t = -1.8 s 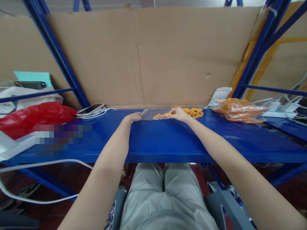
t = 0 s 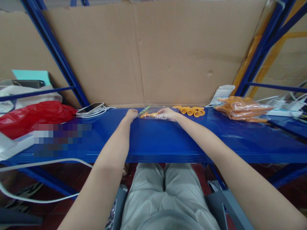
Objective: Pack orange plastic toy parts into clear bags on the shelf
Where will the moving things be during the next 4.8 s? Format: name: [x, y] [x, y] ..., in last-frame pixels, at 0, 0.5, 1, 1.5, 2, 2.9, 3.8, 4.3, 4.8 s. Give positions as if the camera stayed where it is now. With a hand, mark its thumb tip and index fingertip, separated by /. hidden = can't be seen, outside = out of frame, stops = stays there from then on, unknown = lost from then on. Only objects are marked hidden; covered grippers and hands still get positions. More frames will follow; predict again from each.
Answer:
orange plastic toy part: [150, 115] [151, 116] [151, 116] [152, 117] [152, 119] [144, 119] [144, 119] [144, 119] [146, 121]
orange plastic toy part: hidden hidden hidden hidden [180, 109] [181, 108] [179, 104] [170, 110] [163, 113]
right hand: [156, 118]/[156, 115] [158, 118]/[157, 116] [155, 119]/[154, 117] [156, 117]/[157, 116] [156, 120]/[155, 118] [179, 109]/[182, 109] [182, 106]/[182, 105] [174, 111]/[173, 109] [165, 114]/[164, 113]

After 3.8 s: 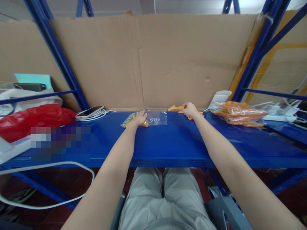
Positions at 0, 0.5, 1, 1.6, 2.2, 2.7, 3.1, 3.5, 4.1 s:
clear plastic bag with green header: [146, 119] [146, 119] [151, 121] [156, 123] [159, 124] [161, 123] [161, 123] [161, 123] [158, 122]
orange plastic toy part: [142, 123] [142, 123] [146, 125] [151, 127] stops
orange plastic toy part: [178, 108] [169, 115] [162, 117] [162, 117] [158, 118] [157, 118] stops
left hand: [146, 114]/[144, 111] [146, 113]/[145, 110] [152, 114]/[151, 111] [160, 116]/[158, 112] [144, 107]/[146, 110] [146, 109]/[150, 114] [149, 108]/[151, 115] [149, 110]/[151, 116] [151, 116]/[152, 119]
right hand: [181, 111]/[181, 109] [173, 116]/[172, 113] [164, 118]/[164, 117] [161, 118]/[162, 118] [161, 119]/[163, 121] [162, 121]/[160, 118] [164, 121]/[161, 116] [164, 119]/[161, 120] [165, 123]/[161, 125]

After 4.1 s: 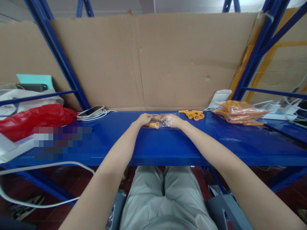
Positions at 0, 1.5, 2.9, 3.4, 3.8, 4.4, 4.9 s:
clear plastic bag with green header: [158, 121] [156, 120] [149, 119] [150, 119] [154, 121] [160, 120] [162, 120]
orange plastic toy part: [151, 125] [151, 125] [139, 123] [141, 123] [145, 124] [153, 125] [155, 124]
orange plastic toy part: [155, 118] [154, 117] [144, 117] [145, 117] [151, 118] [157, 118] [158, 118]
orange plastic toy part: [189, 115] [178, 116] [181, 119] [170, 117] stops
left hand: [152, 116]/[152, 119] [151, 118]/[152, 115] [144, 120]/[143, 116] [144, 121]/[144, 117] [148, 120]/[150, 117] [150, 115]/[151, 114] [154, 120]/[154, 113]
right hand: [166, 122]/[161, 124] [179, 118]/[174, 116] [187, 122]/[186, 121] [178, 119]/[175, 119] [177, 119]/[175, 120] [177, 117]/[177, 115] [176, 117]/[175, 116]

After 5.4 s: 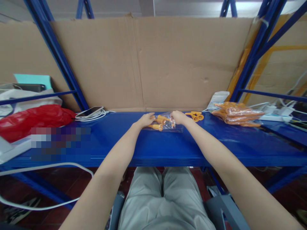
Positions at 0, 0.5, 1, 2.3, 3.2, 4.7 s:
orange plastic toy part: [166, 119] [164, 117] [164, 117] [162, 118] [158, 117] [159, 117]
left hand: [155, 118]/[155, 114] [155, 120]/[156, 114] [157, 121]/[157, 114] [163, 120]/[160, 112] [153, 118]/[148, 113] [157, 119]/[152, 113]
right hand: [173, 120]/[171, 120] [170, 121]/[168, 120] [172, 120]/[169, 118] [167, 122]/[167, 118] [166, 120]/[167, 121] [161, 121]/[162, 122]

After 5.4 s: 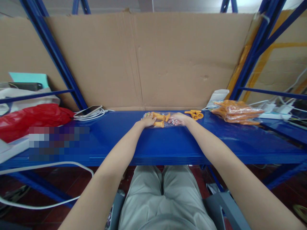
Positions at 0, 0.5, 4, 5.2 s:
orange plastic toy part: [193, 114] [193, 114] [163, 118] [160, 118]
left hand: [156, 117]/[152, 113] [156, 116]/[152, 112] [144, 109]/[144, 106] [140, 107]/[142, 110]

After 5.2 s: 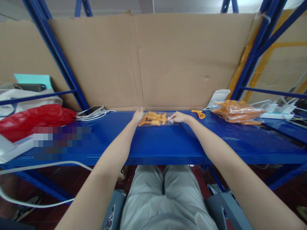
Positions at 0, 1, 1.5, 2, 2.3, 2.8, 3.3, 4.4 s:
orange plastic toy part: [200, 114] [200, 114] [200, 114] [200, 114] [195, 114] [188, 115] stops
right hand: [173, 121]/[170, 124] [169, 123]/[167, 123] [170, 123]/[169, 124] [175, 116]/[170, 119] [191, 110]/[189, 108] [192, 105]/[189, 106] [190, 116]/[188, 114] [194, 116]/[193, 116]

